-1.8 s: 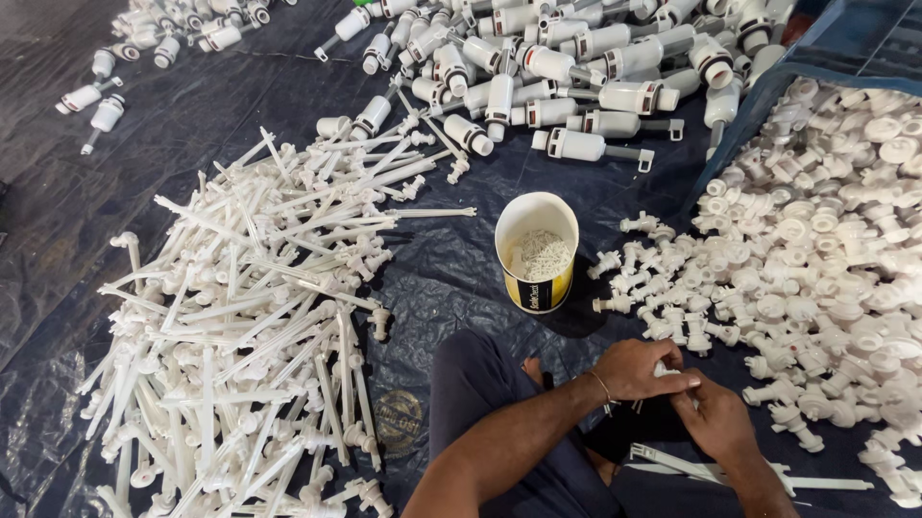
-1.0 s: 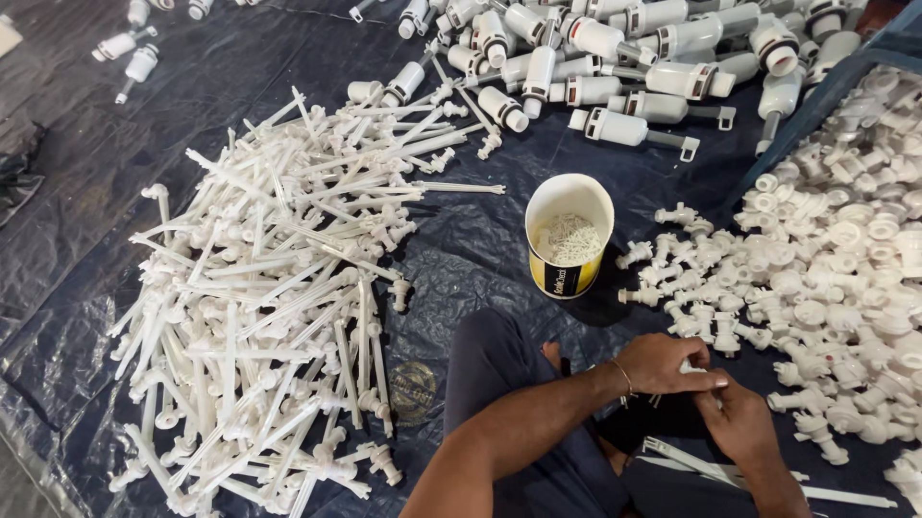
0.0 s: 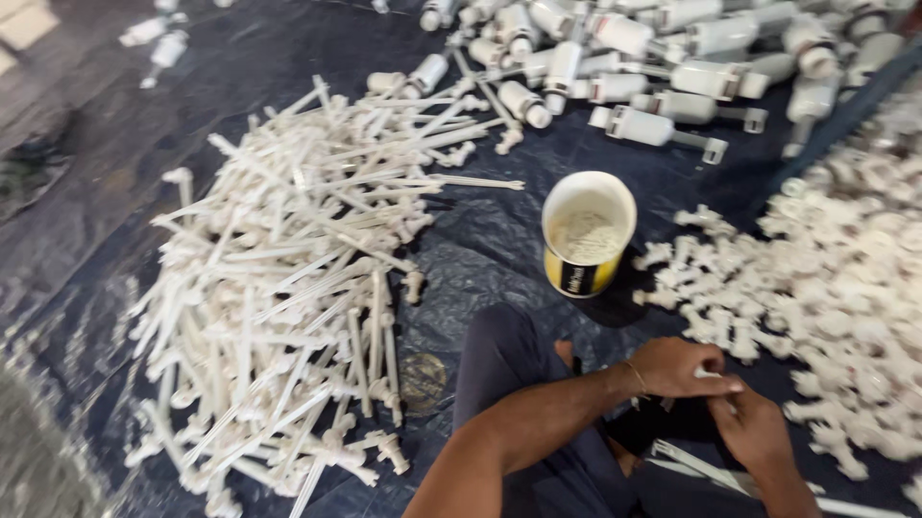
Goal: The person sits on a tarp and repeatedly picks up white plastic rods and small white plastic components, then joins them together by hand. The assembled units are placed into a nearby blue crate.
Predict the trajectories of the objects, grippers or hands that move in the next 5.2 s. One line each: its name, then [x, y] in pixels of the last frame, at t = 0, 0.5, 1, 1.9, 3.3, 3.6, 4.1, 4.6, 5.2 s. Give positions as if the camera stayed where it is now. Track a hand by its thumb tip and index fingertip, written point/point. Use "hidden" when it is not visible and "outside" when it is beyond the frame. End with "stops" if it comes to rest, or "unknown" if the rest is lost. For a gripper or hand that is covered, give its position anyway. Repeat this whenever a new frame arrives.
white plastic rod with valve fitting: [735, 411] [747, 419] [750, 421] [759, 429] [756, 427] [758, 440] [764, 436] [743, 415] [737, 414]
left hand: [734, 391]/[714, 375] [738, 386]/[716, 373] [735, 391]/[709, 378] [737, 386]/[713, 376] [545, 23]/outside [581, 98]/[566, 73] [721, 412]/[696, 387] [709, 392]/[683, 376] [680, 400]/[670, 379]
right hand: [717, 395]/[722, 392] [719, 396]/[725, 390] [717, 395]/[723, 392] [719, 392]/[726, 388] [698, 386]/[716, 385] [692, 393]/[706, 389] [709, 403]/[710, 388] [732, 379]/[730, 356] outside

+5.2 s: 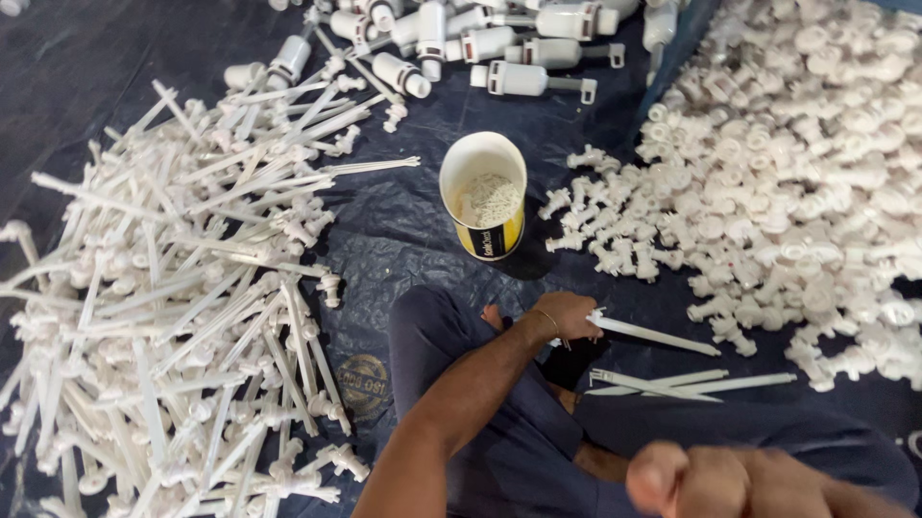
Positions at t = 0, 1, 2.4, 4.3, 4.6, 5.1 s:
white plastic rod with valve fitting: [645, 332] [673, 310] [650, 308] [495, 254] hidden hidden
white plastic forked rod: [653, 387] [653, 387] [653, 387] [653, 387] [653, 387] [696, 401]
left hand: [598, 334]/[587, 317] [633, 314]/[622, 305] [619, 282]/[611, 275] [606, 321]/[594, 305] [594, 300]/[583, 295] [605, 303]/[606, 283]
right hand: outside/[629, 468] [645, 304]/[652, 288] [640, 310]/[648, 303] [676, 331]/[678, 325] [700, 329]/[701, 326] [643, 408]/[641, 390]

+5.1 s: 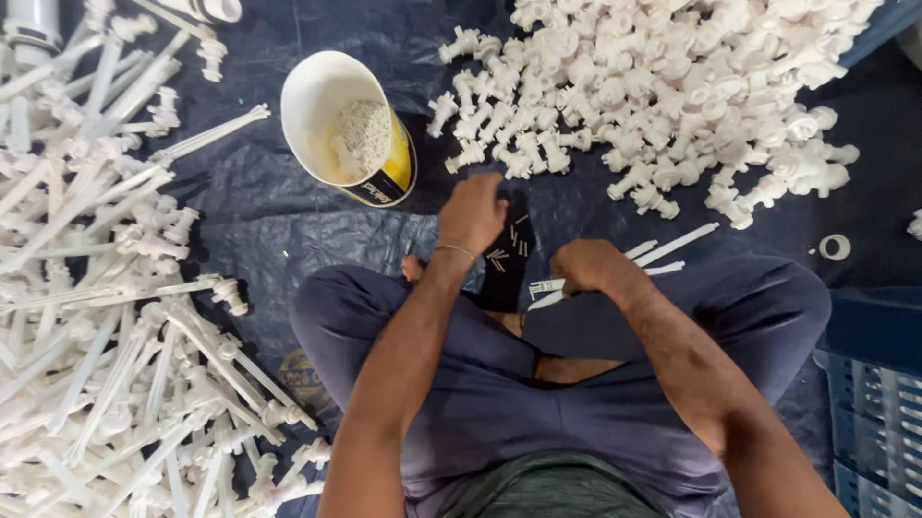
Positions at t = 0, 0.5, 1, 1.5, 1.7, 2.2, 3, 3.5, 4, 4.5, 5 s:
white plastic forked rod: [605, 278] [562, 195] [559, 207] [556, 218] [557, 230] [561, 241] [563, 231] [568, 242] [545, 176] [548, 155] [538, 165]
white plastic valve fitting: hidden hidden [470, 205] [493, 211] [499, 217] [503, 223] [497, 214] [499, 220] [466, 197] [464, 194] [466, 185]
left hand: [500, 204]/[496, 183] [496, 196]/[501, 189] [492, 214]/[474, 194] [510, 217]/[510, 201] [519, 221]/[511, 205] [523, 232]/[514, 210] [520, 222]/[518, 212] [520, 227]/[516, 219] [482, 196]/[482, 190] [491, 190]/[480, 183] [489, 185]/[474, 177]
right hand: [565, 292]/[560, 275] [555, 195]/[562, 175] [543, 200]/[543, 184] [536, 205]/[528, 203] [527, 224]/[523, 216] [515, 234]/[532, 212] [518, 223]/[538, 210] [513, 235]/[531, 218] [542, 199]/[566, 174] [536, 223]/[530, 211] [520, 216]/[521, 210]

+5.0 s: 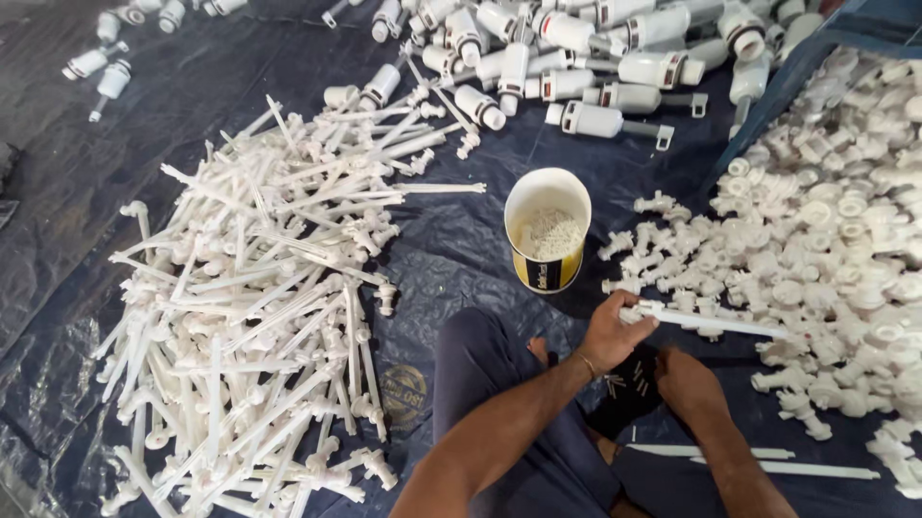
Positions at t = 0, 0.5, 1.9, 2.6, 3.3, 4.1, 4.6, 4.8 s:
white plastic forked rod: [713, 324] [719, 336] [724, 342] [718, 369] [723, 349] [714, 311] [678, 212] [691, 312]
white plastic valve fitting: [631, 312] [642, 324] [637, 324] [660, 354] [652, 335] [630, 311] [569, 264] [610, 327]
small white plastic pin: hidden [667, 333] hidden hidden hidden hidden [713, 372] [687, 373]
left hand: [654, 321]/[641, 310] [660, 337]/[655, 318] [661, 335]/[649, 321] [678, 369]/[665, 351] [673, 348]/[662, 336] [656, 315]/[642, 305] [597, 263]/[582, 255] [640, 325]/[628, 316]
right hand: [661, 366]/[664, 361] [676, 343]/[675, 328] [698, 327]/[699, 327] [518, 358]/[528, 349] [663, 388]/[638, 384] [717, 379]/[713, 360] [706, 378]/[711, 363] [692, 373]/[692, 363]

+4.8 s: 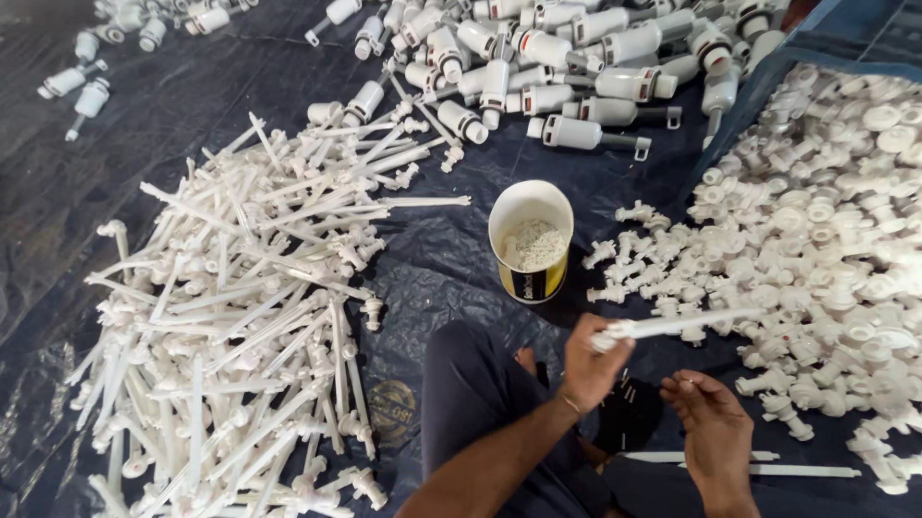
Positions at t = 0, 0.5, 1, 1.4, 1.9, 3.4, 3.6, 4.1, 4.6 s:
white plastic forked rod: [683, 322] [723, 363] [724, 365] [727, 358] [729, 366] [716, 354] [715, 355] [739, 442] [732, 438]
white plastic valve fitting: [604, 340] [650, 372] [645, 374] [647, 368] [654, 371] [653, 373] [653, 371] [659, 391] [656, 387]
small white plastic pin: [683, 383] [678, 377] [670, 379] [667, 369] hidden hidden hidden hidden hidden
left hand: [634, 337]/[621, 328] [672, 376]/[660, 358] [667, 379]/[656, 358] [666, 370]/[657, 354] [673, 378]/[665, 356] [670, 377]/[664, 353] [671, 385]/[666, 355] [676, 422]/[662, 385] [686, 408]/[672, 377]
right hand: [688, 383]/[687, 372] [683, 386]/[684, 369] [678, 388]/[679, 373] [678, 379]/[679, 369] [675, 377]/[683, 370] [667, 374]/[675, 376] [671, 372]/[678, 372] [674, 410]/[681, 386] [670, 397]/[670, 376]

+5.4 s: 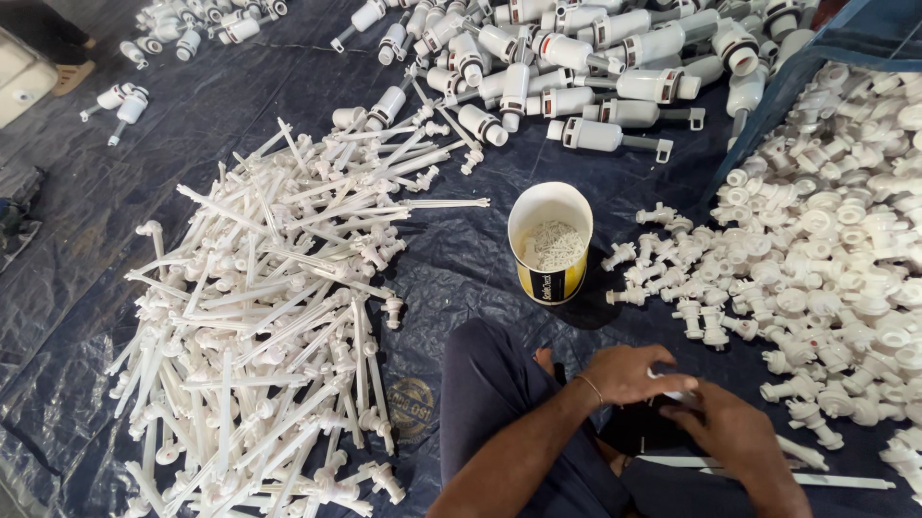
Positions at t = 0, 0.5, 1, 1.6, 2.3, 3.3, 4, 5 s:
white plastic forked rod: [749, 429] [758, 342] [400, 333] hidden hidden hidden hidden hidden
white plastic valve fitting: [666, 380] [708, 284] [318, 405] hidden hidden hidden hidden hidden
white plastic forked rod: [712, 462] [712, 462] [712, 462] [712, 462] [715, 470] [721, 363] [711, 370] [719, 370]
left hand: [687, 389]/[664, 368] [636, 310]/[610, 293] [629, 333]/[626, 332] [645, 342]/[639, 335] [666, 378]/[646, 344] [681, 368]/[666, 351] [682, 372]/[679, 364] [685, 374]/[681, 362]
right hand: [676, 413]/[686, 390] [757, 389]/[768, 382] [708, 392]/[705, 379] [787, 374]/[815, 345] [693, 471]/[688, 453] [719, 372]/[720, 359] [703, 379]/[699, 365] [697, 378]/[700, 357]

